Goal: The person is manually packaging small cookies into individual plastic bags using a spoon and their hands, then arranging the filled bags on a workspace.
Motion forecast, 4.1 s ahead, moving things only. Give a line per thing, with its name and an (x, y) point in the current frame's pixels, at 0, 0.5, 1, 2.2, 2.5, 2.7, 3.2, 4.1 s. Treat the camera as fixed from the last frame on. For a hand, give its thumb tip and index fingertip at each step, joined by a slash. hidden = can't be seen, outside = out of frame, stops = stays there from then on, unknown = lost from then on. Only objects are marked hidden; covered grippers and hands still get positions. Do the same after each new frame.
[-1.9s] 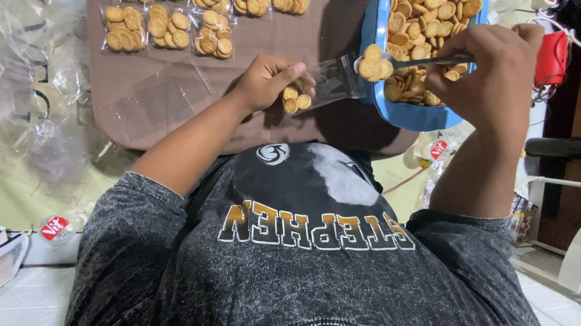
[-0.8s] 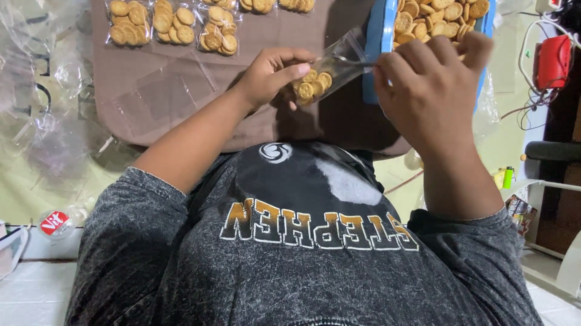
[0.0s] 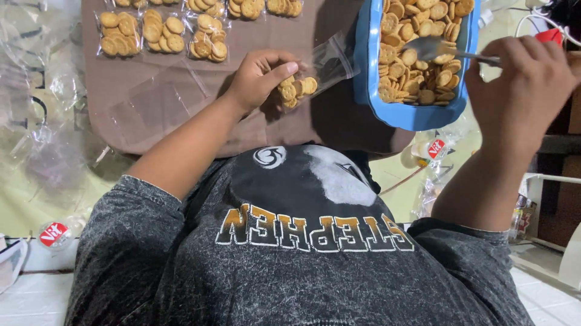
metal spoon: (458, 53) (442, 62) (452, 55) (394, 56) (361, 63) (381, 46) (385, 47) (450, 43)
left hand: (294, 65)/(300, 66) (296, 65)/(301, 68) (294, 64)/(301, 68) (298, 69)/(309, 69) (299, 73)/(306, 66) (300, 72)/(309, 67) (306, 87)/(311, 62) (306, 84)/(307, 66)
right hand: (484, 50)/(485, 52) (452, 63)/(464, 57) (468, 61)/(479, 53) (403, 52)/(419, 50) (377, 50)/(389, 59) (405, 31)/(412, 53) (407, 35)/(419, 60) (461, 41)/(472, 44)

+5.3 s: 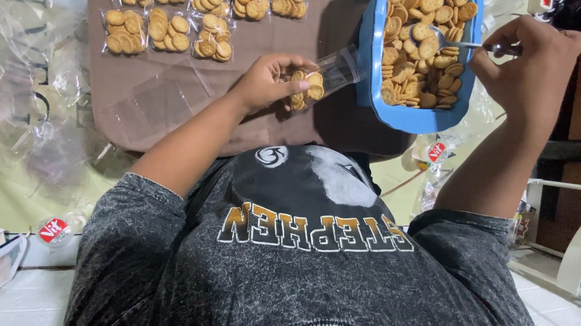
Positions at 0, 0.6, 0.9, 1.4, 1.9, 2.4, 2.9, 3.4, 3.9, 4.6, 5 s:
metal spoon: (465, 45) (457, 49) (415, 61) (460, 49) (435, 67) stops
small clear plastic bag: (324, 79) (322, 79) (323, 81) (320, 69) (289, 69) (268, 94) (283, 94) (280, 94) (282, 102) (271, 85) (291, 74)
left hand: (308, 85)/(312, 69) (308, 86)/(314, 71) (308, 85)/(315, 70) (309, 89)/(310, 66) (304, 82)/(304, 50) (271, 91)/(276, 67) (275, 89)/(280, 69) (274, 84)/(273, 86) (275, 85)/(277, 85) (259, 69)/(267, 75) (269, 83)/(272, 62)
right hand: (473, 49)/(491, 47) (470, 55)/(484, 55) (429, 61)/(443, 55) (480, 67)/(489, 61) (453, 73)/(470, 78) (285, 96)/(300, 89) (293, 77)/(297, 86) (296, 74)/(291, 83) (293, 77)/(282, 68) (278, 91)/(275, 78) (293, 88)/(297, 73)

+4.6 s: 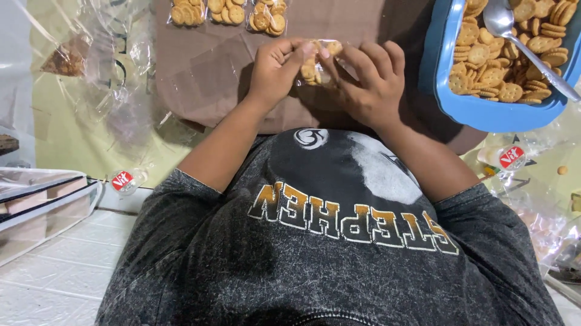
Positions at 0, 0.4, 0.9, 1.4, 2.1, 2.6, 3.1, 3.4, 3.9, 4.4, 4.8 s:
small clear plastic bag: (319, 63) (343, 53) (340, 54) (305, 19) (320, 21) (309, 14) stops
small clear plastic bag: hidden hidden hidden hidden hidden (220, 69) (212, 76) (299, 62) (342, 52) (340, 62) (335, 71)
left hand: (308, 45)/(317, 53) (318, 62)/(323, 38) (318, 61)/(320, 45) (297, 7)/(295, 4) (322, 45)/(322, 16) (231, 107)/(217, 73) (208, 80)/(211, 75) (277, 60)/(281, 65) (335, 63)/(328, 59) (325, 58)/(332, 69) (324, 59)/(334, 73)
right hand: (325, 71)/(324, 56) (343, 68)/(349, 52) (333, 81)/(342, 64) (328, 76)/(336, 71) (326, 79)/(334, 72) (324, 79)/(332, 72) (325, 75)/(330, 70) (337, 81)/(332, 61) (350, 57)/(350, 69) (373, 50)/(354, 39) (348, 56)/(352, 64)

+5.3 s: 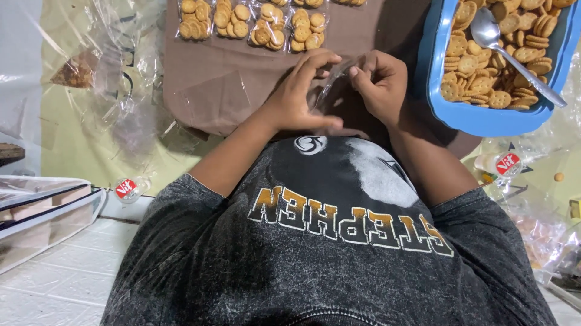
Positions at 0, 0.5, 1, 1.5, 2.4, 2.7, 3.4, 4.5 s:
metal spoon: (514, 62) (514, 62) (514, 62) (514, 62) (514, 62) (514, 62) (514, 62) (546, 41)
small clear plastic bag: (332, 87) (338, 70) (333, 75) (335, 79) (335, 76) (332, 74) (330, 69) (309, 69)
left hand: (336, 126)/(338, 62) (317, 63)/(322, 58) (311, 67)/(317, 47) (329, 76)/(327, 76) (328, 77)/(325, 69) (322, 68)/(321, 58) (316, 64)/(319, 66) (311, 60)/(314, 66)
right hand: (351, 65)/(370, 85) (367, 48)/(369, 51) (362, 55)/(363, 58) (363, 57)/(366, 46) (347, 66)/(349, 69) (343, 77)/(334, 80) (345, 71)/(343, 58) (569, 53)/outside

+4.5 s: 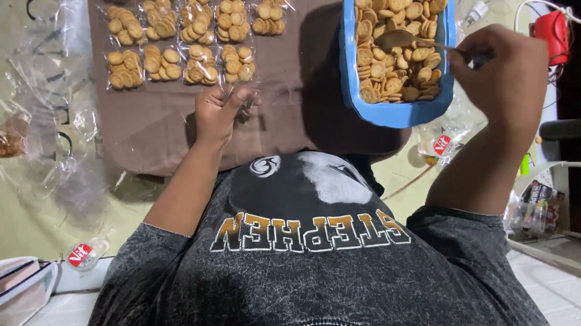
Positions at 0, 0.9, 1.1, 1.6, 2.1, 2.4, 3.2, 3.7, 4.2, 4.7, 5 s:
metal spoon: (431, 44) (439, 51) (443, 48) (464, 51) (432, 49) (427, 49) (454, 45) (390, 58) (436, 57) (431, 61) (437, 55)
small clear plastic bag: (247, 98) (250, 102) (253, 97) (313, 59) (314, 58) (315, 59) (333, 68) (324, 67) (313, 58) (316, 62) (321, 68)
left hand: (247, 90)/(251, 94) (248, 90)/(252, 95) (248, 88)/(252, 92) (293, 57)/(297, 67) (293, 56)/(297, 67) (294, 57)/(299, 68) (313, 63)/(314, 74) (310, 69)/(314, 67) (290, 58)/(301, 60) (294, 61)/(306, 64) (299, 63)/(314, 67)
right hand: (449, 52)/(463, 49) (464, 42)/(447, 54) (470, 40)/(458, 59) (491, 39)/(474, 52) (455, 37)/(440, 57) (451, 35)/(434, 54) (490, 34)/(471, 51) (420, 52)/(412, 64) (459, 49)/(448, 58) (455, 48)/(446, 69) (468, 40)/(457, 54)

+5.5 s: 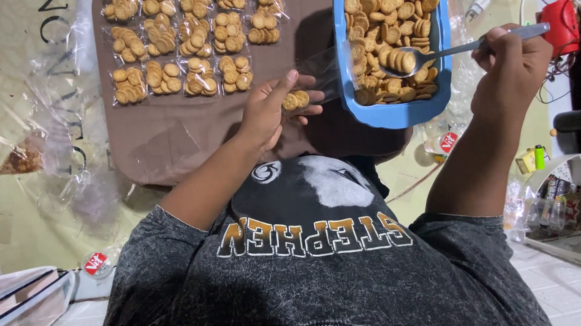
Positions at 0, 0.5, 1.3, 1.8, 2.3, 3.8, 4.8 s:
metal spoon: (458, 49) (429, 49) (375, 66) (380, 70) (450, 27) (424, 52) (440, 42)
small clear plastic bag: (317, 80) (317, 87) (317, 88) (313, 92) (311, 84) (313, 91) (300, 71)
left hand: (295, 72)/(313, 82) (295, 75)/(317, 91) (298, 77)/(319, 82) (292, 73)/(315, 76) (288, 71)/(312, 77) (290, 74)/(315, 80) (264, 65)/(298, 68)
right hand: (496, 34)/(482, 50) (464, 29)/(445, 42) (394, 51)/(388, 70) (416, 58)/(407, 71) (471, 30)/(464, 36) (455, 30)/(449, 54) (465, 26)/(451, 42)

